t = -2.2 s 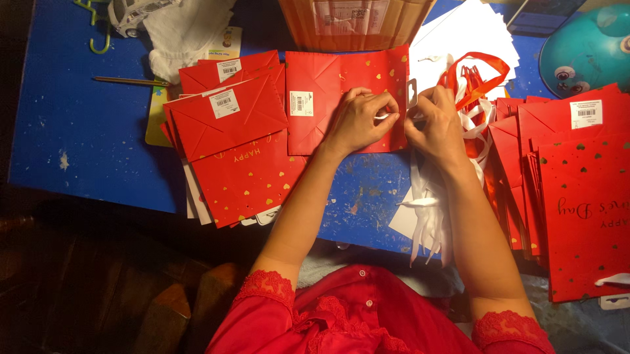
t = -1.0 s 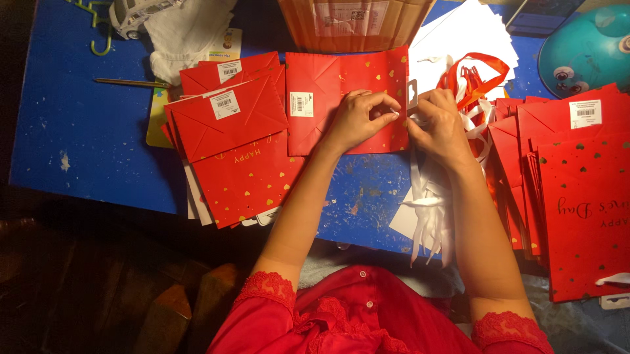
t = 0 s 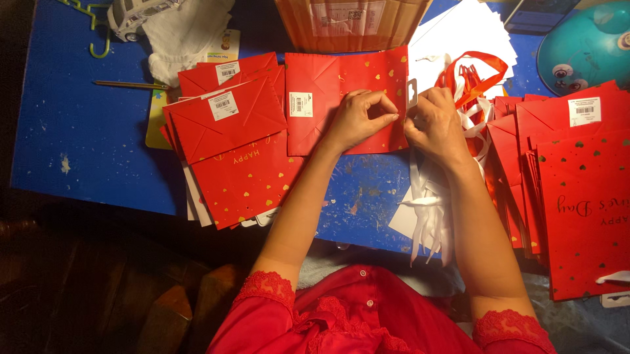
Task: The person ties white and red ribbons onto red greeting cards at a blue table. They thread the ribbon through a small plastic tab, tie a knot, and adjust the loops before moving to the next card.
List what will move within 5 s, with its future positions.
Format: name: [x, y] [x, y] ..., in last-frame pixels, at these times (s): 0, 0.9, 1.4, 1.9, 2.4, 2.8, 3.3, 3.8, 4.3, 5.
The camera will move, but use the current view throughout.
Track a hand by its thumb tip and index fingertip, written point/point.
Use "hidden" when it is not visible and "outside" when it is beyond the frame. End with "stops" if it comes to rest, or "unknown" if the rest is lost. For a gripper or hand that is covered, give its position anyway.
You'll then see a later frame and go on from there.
red gift bag with gold hearts: [346, 102] [352, 99] [353, 96] [353, 92] [356, 91] [359, 85] [351, 97] [344, 104] [341, 121] [342, 121]
white ribbon: [415, 113] [464, 117] [444, 191] [397, 200] stops
white ribbon: hidden hidden hidden hidden hidden hidden [397, 101] [387, 106] [380, 127] [380, 125]
left hand: [395, 116]/[389, 112] [396, 106]/[394, 101] [403, 101]/[401, 95] [395, 117]/[398, 110] [391, 105]/[394, 97] [364, 122]/[368, 121] [385, 97]/[389, 87] [392, 102]/[375, 102] [383, 120]/[375, 123] [379, 124]/[370, 125]
right hand: [408, 120]/[413, 111] [489, 58]/[491, 63] [463, 166]/[454, 160] [408, 97]/[424, 67] [402, 84]/[402, 87] [431, 141]/[427, 121] [419, 106]/[402, 96] [397, 104]/[399, 109] [398, 119]/[401, 95] [392, 118]/[389, 109]

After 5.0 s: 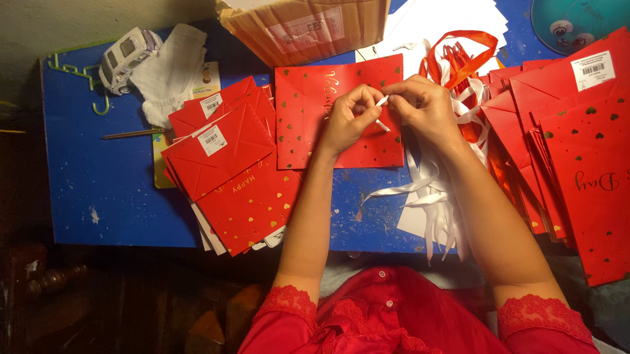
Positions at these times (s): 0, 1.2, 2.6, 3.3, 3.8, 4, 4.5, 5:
white ribbon: [380, 110] [382, 108] [380, 106] [375, 102] [375, 103] [374, 101] [371, 96] [376, 98]
left hand: [379, 109]/[369, 112] [383, 101]/[381, 102] [378, 96]/[373, 103] [392, 93]/[382, 83] [388, 90]/[381, 90] [385, 89]/[380, 89] [386, 84]/[378, 80] [388, 86]/[381, 86]
right hand: [392, 100]/[387, 91] [394, 100]/[386, 89] [392, 97]/[394, 67] [398, 95]/[406, 54] [400, 90]/[406, 70] [397, 87]/[393, 78] [398, 90]/[394, 87] [403, 86]/[394, 83]

